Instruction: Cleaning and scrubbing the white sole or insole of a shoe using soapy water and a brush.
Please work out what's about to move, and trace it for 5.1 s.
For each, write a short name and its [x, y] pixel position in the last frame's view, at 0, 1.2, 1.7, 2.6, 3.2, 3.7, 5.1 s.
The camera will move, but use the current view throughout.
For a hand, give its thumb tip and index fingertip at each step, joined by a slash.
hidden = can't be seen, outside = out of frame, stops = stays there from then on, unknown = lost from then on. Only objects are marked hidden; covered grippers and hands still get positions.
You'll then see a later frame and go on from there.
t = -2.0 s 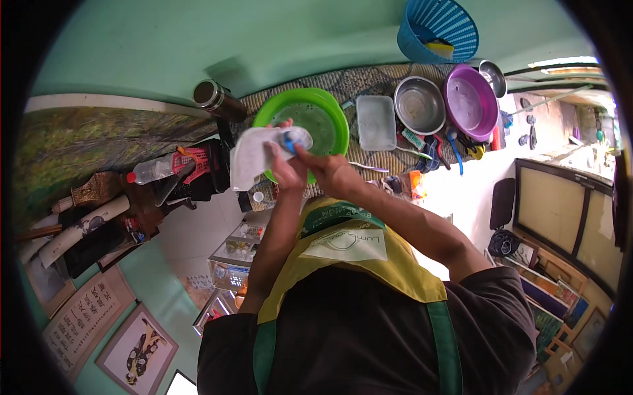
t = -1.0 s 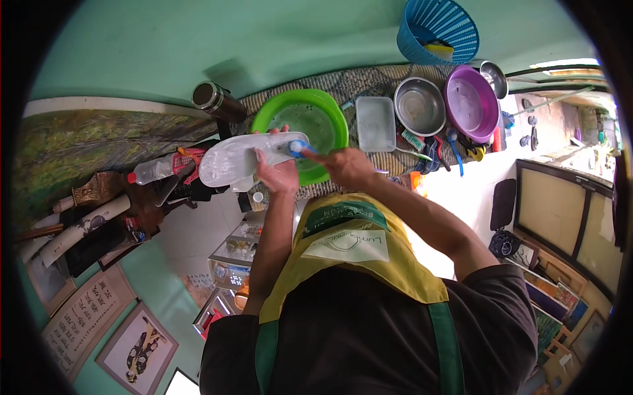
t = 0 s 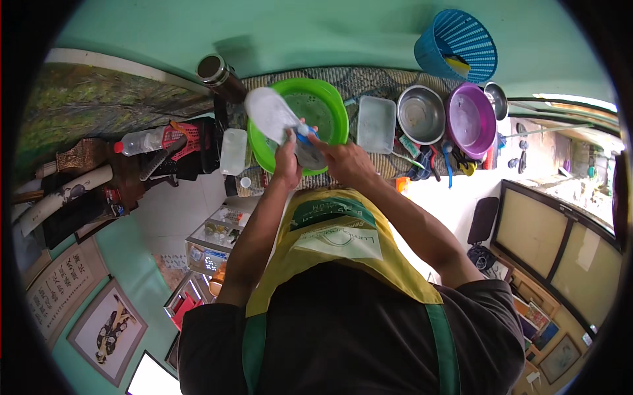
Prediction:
white shoe insole: [283, 125] [305, 138] [303, 135] [277, 145] [300, 172] [324, 172] [289, 159]
blue long-handled scrub brush: [311, 135] [314, 163] [309, 155] [323, 95] [326, 121] [336, 132] [295, 130]
left hand: [282, 126]/[298, 118] [285, 129]/[320, 144] [278, 130]/[317, 150] [291, 171]/[300, 140] [291, 134]/[308, 114] [309, 138]/[326, 119] [267, 119]/[284, 105]
right hand: [326, 156]/[310, 139] [338, 149]/[316, 146] [332, 152]/[312, 147] [322, 114]/[323, 78] [332, 141]/[320, 120] [350, 152]/[331, 137] [318, 146]/[293, 127]

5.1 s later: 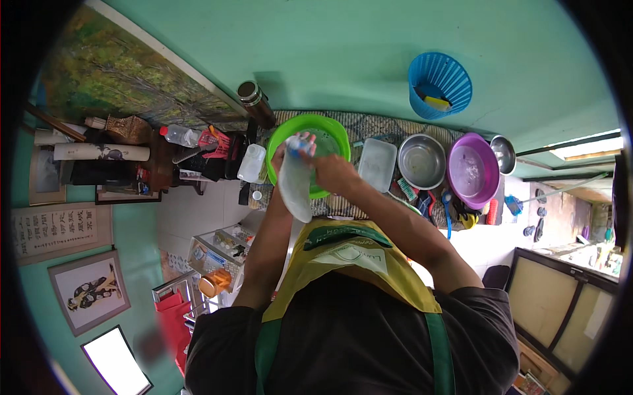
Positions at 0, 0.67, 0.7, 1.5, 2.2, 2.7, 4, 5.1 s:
white shoe insole: [295, 179] [298, 179] [295, 177] [304, 179] [312, 181] [320, 180] [308, 182] [307, 174]
blue long-handled scrub brush: [301, 152] [301, 153] [298, 158] [298, 157] [305, 139] [310, 139] [301, 137] [296, 125]
left hand: [282, 140]/[298, 132] [288, 142]/[308, 137] [287, 142]/[306, 136] [295, 141]/[309, 134] [299, 143]/[315, 139] [302, 137]/[317, 136] [286, 130]/[305, 125] [290, 124]/[307, 120]
right hand: [317, 169]/[300, 150] [316, 173]/[304, 153] [315, 173]/[303, 154] [311, 166]/[301, 152] [314, 160]/[308, 145] [316, 158]/[310, 146] [310, 164]/[294, 145] [307, 152]/[293, 134]

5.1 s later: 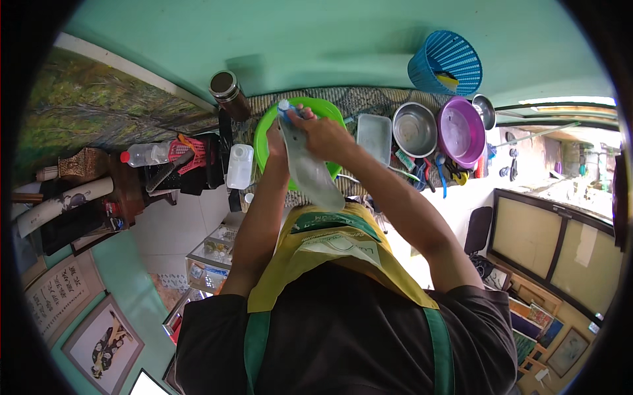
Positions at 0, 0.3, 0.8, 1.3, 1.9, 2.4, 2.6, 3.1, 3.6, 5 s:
white shoe insole: [307, 166] [299, 164] [308, 165] [301, 165] [293, 164] [294, 160] [293, 167] [286, 167] [305, 163] [310, 166]
blue long-handled scrub brush: [291, 116] [287, 120] [289, 110] [294, 118] [288, 113] [288, 110] [288, 116] [297, 143] [305, 146] [316, 148]
left hand: [276, 113]/[296, 107] [274, 112]/[293, 105] [272, 111]/[296, 103] [270, 111]/[295, 102] [267, 111]/[294, 101] [267, 114]/[293, 100] [271, 113]/[291, 101] [264, 111]/[280, 102] [287, 126]/[307, 122] [288, 129]/[314, 130]
right hand: [310, 144]/[288, 125] [308, 142]/[289, 124] [310, 141]/[289, 120] [310, 145]/[290, 129] [300, 134]/[284, 114] [304, 139]/[287, 122] [308, 145]/[287, 125] [304, 159]/[296, 135] [317, 161]/[304, 142] [335, 167]/[315, 156]

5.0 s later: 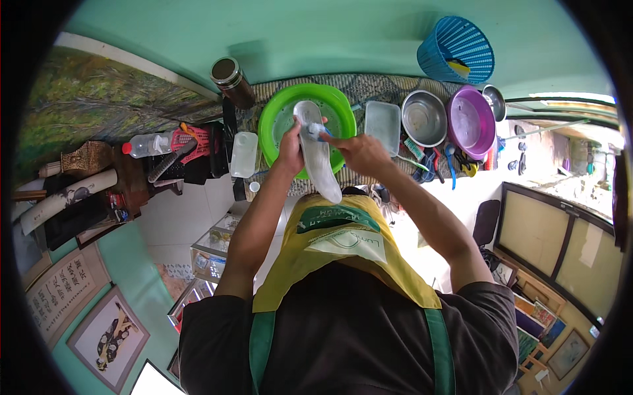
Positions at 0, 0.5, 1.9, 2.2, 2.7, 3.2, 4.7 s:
white shoe insole: [316, 153] [325, 150] [334, 158] [319, 148] [309, 141] [308, 136] [321, 136]
blue long-handled scrub brush: [322, 135] [327, 125] [352, 112] [387, 134] [378, 142] stops
left hand: [293, 116]/[320, 116] [301, 113]/[327, 117] [314, 119]/[334, 120] [303, 119]/[317, 119] [302, 121]/[286, 112] [306, 133]/[296, 115] [300, 130]/[283, 119]
right hand: [342, 154]/[321, 143] [340, 151]/[324, 135] [354, 136]/[350, 113] [385, 149]/[388, 133] [327, 156]/[323, 143] [319, 154]/[318, 153] [348, 140]/[339, 125]

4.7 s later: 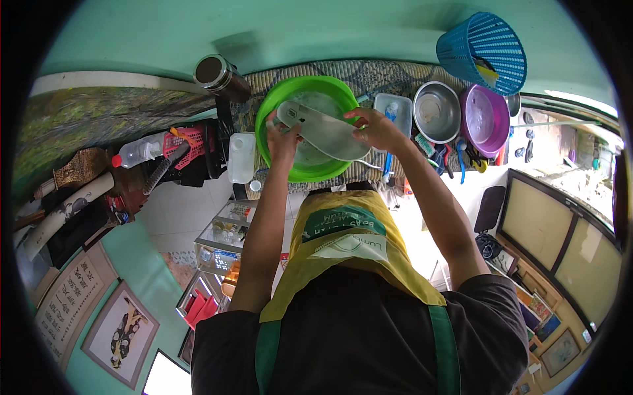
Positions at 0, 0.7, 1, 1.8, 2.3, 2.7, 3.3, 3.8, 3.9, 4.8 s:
white shoe insole: [323, 131] [312, 132] [312, 132] [327, 131] [331, 140] [335, 136] [328, 129] [321, 134] [323, 133] [308, 155]
small white bottle cap: [255, 185] [255, 185] [255, 185] [255, 185] [255, 185] [255, 185] [252, 186] [273, 174] [277, 171] [342, 135]
left hand: [299, 124]/[281, 111] [300, 123]/[278, 99] [299, 120]/[277, 102] [314, 123]/[308, 116] [315, 133]/[309, 124] [322, 136]/[318, 129] [322, 137]/[323, 130] [297, 130]/[319, 119] [300, 130]/[322, 120] [283, 138]/[308, 124]
right hand: [353, 137]/[343, 120] [321, 126]/[322, 121] [320, 128]/[324, 130] [335, 118]/[341, 121] [333, 115]/[334, 110] [346, 120]/[342, 104] [266, 201]/[254, 196] [257, 189]/[254, 183] [257, 189]/[253, 183] [344, 148]/[331, 126]

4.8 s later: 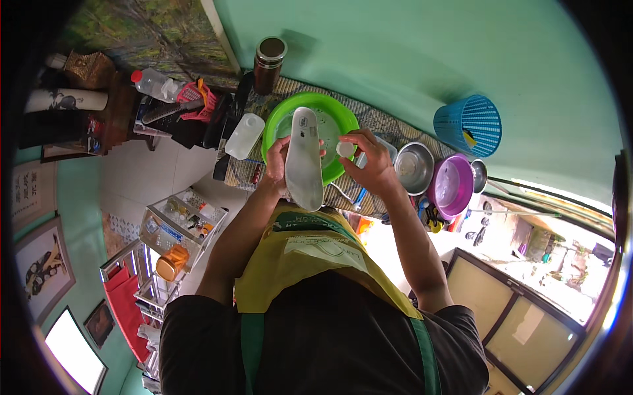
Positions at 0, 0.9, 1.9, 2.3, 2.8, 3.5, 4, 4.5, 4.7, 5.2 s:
white shoe insole: [304, 159] [328, 135] [336, 146] [325, 141] [322, 142] [294, 152] [299, 153] [298, 146] [300, 145] [306, 137]
small white bottle cap: [345, 149] [365, 163] [389, 84] [346, 154] [346, 149] [373, 119] stops
left hand: [291, 136]/[315, 134] [314, 105]/[344, 103] [321, 109]/[356, 111] [309, 105]/[342, 104] [308, 113]/[339, 118] [282, 129]/[307, 127] [287, 129]/[311, 127] [286, 122]/[312, 121] [290, 117]/[315, 119] [299, 109]/[327, 113]
right hand: [344, 159]/[343, 137] [373, 169]/[362, 151] [400, 93]/[380, 72] [367, 163]/[345, 145] [341, 163]/[352, 138] [369, 125]/[374, 116] [363, 125]/[366, 114] [397, 164]/[396, 163] [387, 200]/[385, 201] [380, 204]/[393, 203]

